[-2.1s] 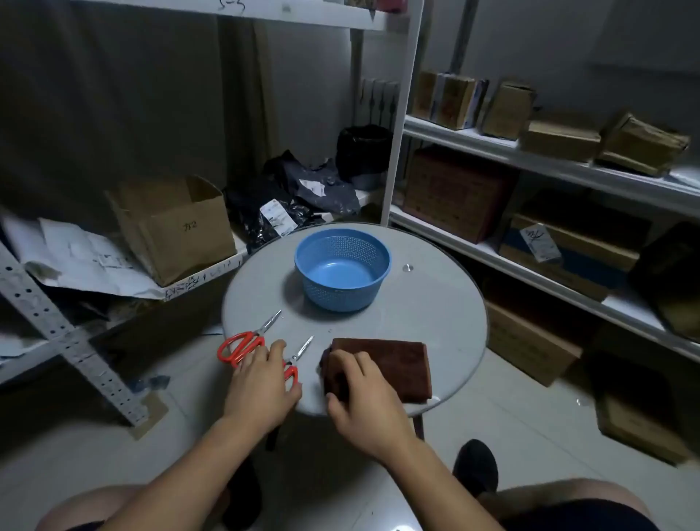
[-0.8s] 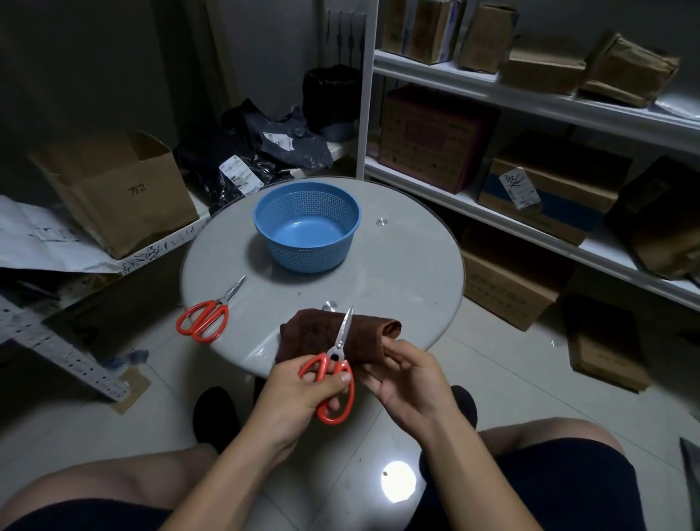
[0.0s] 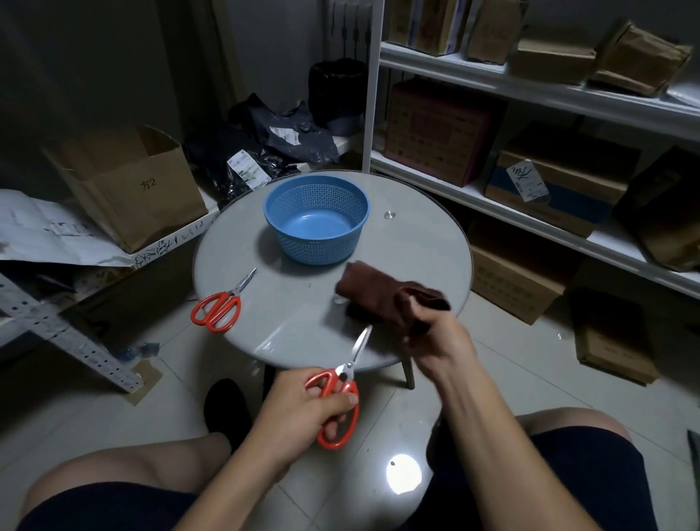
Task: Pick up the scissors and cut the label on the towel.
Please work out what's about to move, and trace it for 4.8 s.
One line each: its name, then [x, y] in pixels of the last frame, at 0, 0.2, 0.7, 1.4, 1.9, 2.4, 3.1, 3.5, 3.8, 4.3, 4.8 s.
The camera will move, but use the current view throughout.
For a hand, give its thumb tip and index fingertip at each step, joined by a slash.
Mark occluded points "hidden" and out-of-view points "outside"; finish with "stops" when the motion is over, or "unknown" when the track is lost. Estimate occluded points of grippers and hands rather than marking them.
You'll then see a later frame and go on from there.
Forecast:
red-handled scissors: [343, 384] [323, 355] [329, 356] [351, 378] [304, 337] [351, 340] [364, 356] [328, 327] [333, 302] [326, 263] [309, 203]
brown towel: [389, 299] [376, 290] [364, 320] [353, 325] [356, 319] [356, 317] [371, 315] [399, 299] [392, 298] [406, 304] [406, 304]
left hand: [350, 396]/[339, 403] [334, 362]/[329, 368] [350, 369]/[329, 389] [363, 398]/[345, 407] [343, 367]/[334, 342] [355, 367]/[344, 351] [347, 327]/[329, 353] [308, 318]/[299, 347] [312, 304]/[316, 328] [310, 258]/[323, 259] [296, 270]/[301, 259]
right hand: [393, 308]/[394, 298] [390, 318]/[392, 298] [370, 347]/[361, 325] [364, 333]/[358, 318] [343, 339]/[346, 325] [363, 331]/[361, 325] [387, 322]/[385, 310] [414, 307]/[423, 297] [405, 292]/[409, 272] [343, 281]/[335, 297] [323, 202]/[336, 208]

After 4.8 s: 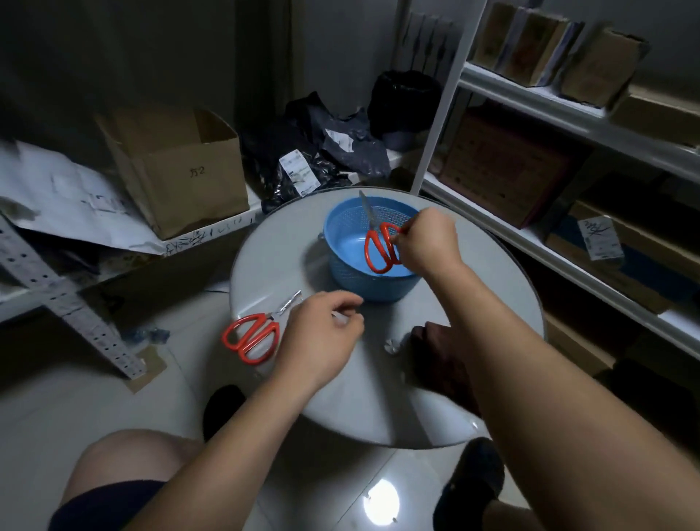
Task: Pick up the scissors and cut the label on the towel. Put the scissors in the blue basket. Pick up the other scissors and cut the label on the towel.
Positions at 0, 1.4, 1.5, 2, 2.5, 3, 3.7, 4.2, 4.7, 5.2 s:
red-handled scissors: [378, 233] [366, 266] stops
red-handled scissors: [262, 327] [392, 384] [400, 389] [428, 400] [447, 430] [422, 431] [409, 461] [383, 423] [403, 404] [425, 437]
brown towel: [443, 361] [443, 361] [443, 361] [443, 361] [452, 359] [398, 373] [390, 378] [425, 376] [413, 369] [407, 375]
left hand: [357, 315]/[364, 302] [398, 390]/[399, 386] [418, 397]/[411, 395] [455, 425]/[425, 431] [472, 448]/[419, 449] [454, 457]/[406, 452] [432, 485]/[388, 487] [393, 441]/[366, 455] [408, 477]/[401, 428] [418, 404]/[380, 431]
right hand: [392, 233]/[404, 242] [413, 396]/[404, 404] [422, 402]/[412, 409] [458, 418]/[445, 413] [508, 400]/[508, 409] [456, 448]/[430, 419] [445, 403]/[439, 397] [453, 426]/[433, 395] [425, 404]/[419, 396] [432, 402]/[425, 393]

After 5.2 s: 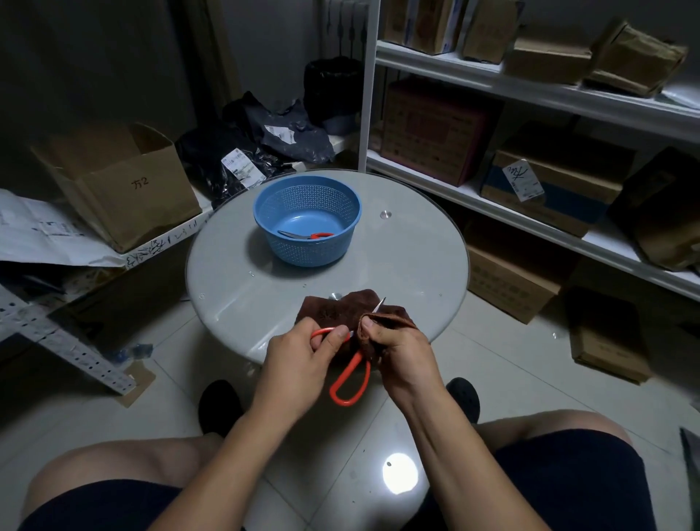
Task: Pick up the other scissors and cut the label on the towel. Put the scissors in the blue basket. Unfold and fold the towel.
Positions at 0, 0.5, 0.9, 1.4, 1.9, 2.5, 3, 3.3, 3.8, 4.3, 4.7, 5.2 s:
red-handled scissors: [353, 350] [347, 351] [331, 334] [320, 333] [327, 304] [334, 277] [316, 216] [312, 223] [311, 232] stops
brown towel: [352, 319] [395, 311] [370, 318] [387, 302] [379, 307] [377, 310] [377, 310] [377, 310] [377, 310] [377, 310] [384, 316] [372, 318]
left hand: [342, 325]/[315, 352] [331, 329]/[304, 359] [313, 321]/[290, 357] [295, 322]/[280, 359] [291, 319]/[306, 342] [301, 290]/[317, 309] [282, 233]/[296, 239] [269, 268]/[280, 262] [288, 273]/[294, 268] [281, 226]/[273, 215] [366, 275]/[362, 286] [341, 284]/[341, 286]
right hand: [359, 326]/[355, 321] [404, 315]/[407, 302] [371, 317]/[363, 311] [377, 307]/[375, 303] [399, 302]/[412, 281] [351, 294]/[341, 291] [342, 235]/[332, 240] [325, 210]/[329, 212] [338, 204]/[332, 209] [388, 252]/[388, 250] [416, 299]/[427, 318] [397, 291]/[392, 292]

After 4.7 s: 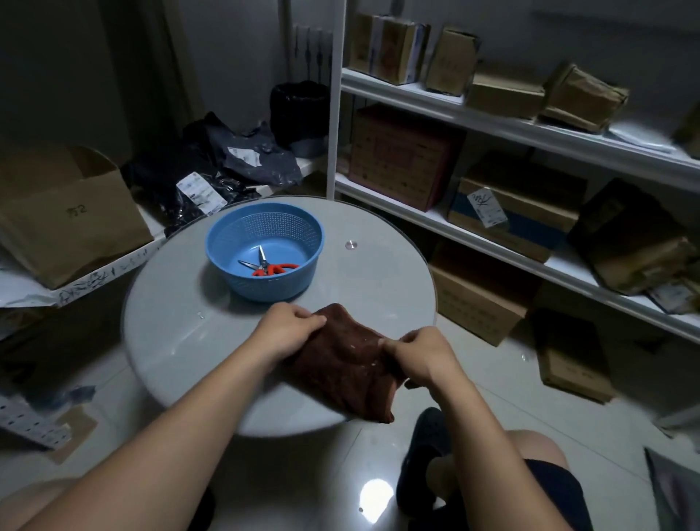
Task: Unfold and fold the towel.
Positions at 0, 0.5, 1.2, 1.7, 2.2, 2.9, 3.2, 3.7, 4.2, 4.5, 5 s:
brown towel: [346, 362] [331, 370] [288, 301] [272, 313] [286, 269] [299, 353] [300, 356] [296, 372] [290, 380] [273, 373] [227, 343]
left hand: [326, 318]/[323, 329] [296, 332]/[297, 333] [237, 231]/[265, 217] [224, 211]/[259, 203] [226, 117]/[248, 104] [222, 362]/[256, 356] [257, 340]/[266, 334] [266, 395]/[275, 380] [269, 381]/[265, 373] [250, 392]/[249, 378] [217, 352]/[222, 332]
right hand: [380, 343]/[392, 363] [358, 339]/[353, 339] [370, 254]/[380, 212] [337, 291]/[316, 248] [354, 181]/[337, 145] [331, 397]/[311, 388] [356, 327]/[356, 315] [329, 380]/[325, 371] [310, 390]/[323, 365] [307, 374]/[296, 354] [242, 363]/[277, 333]

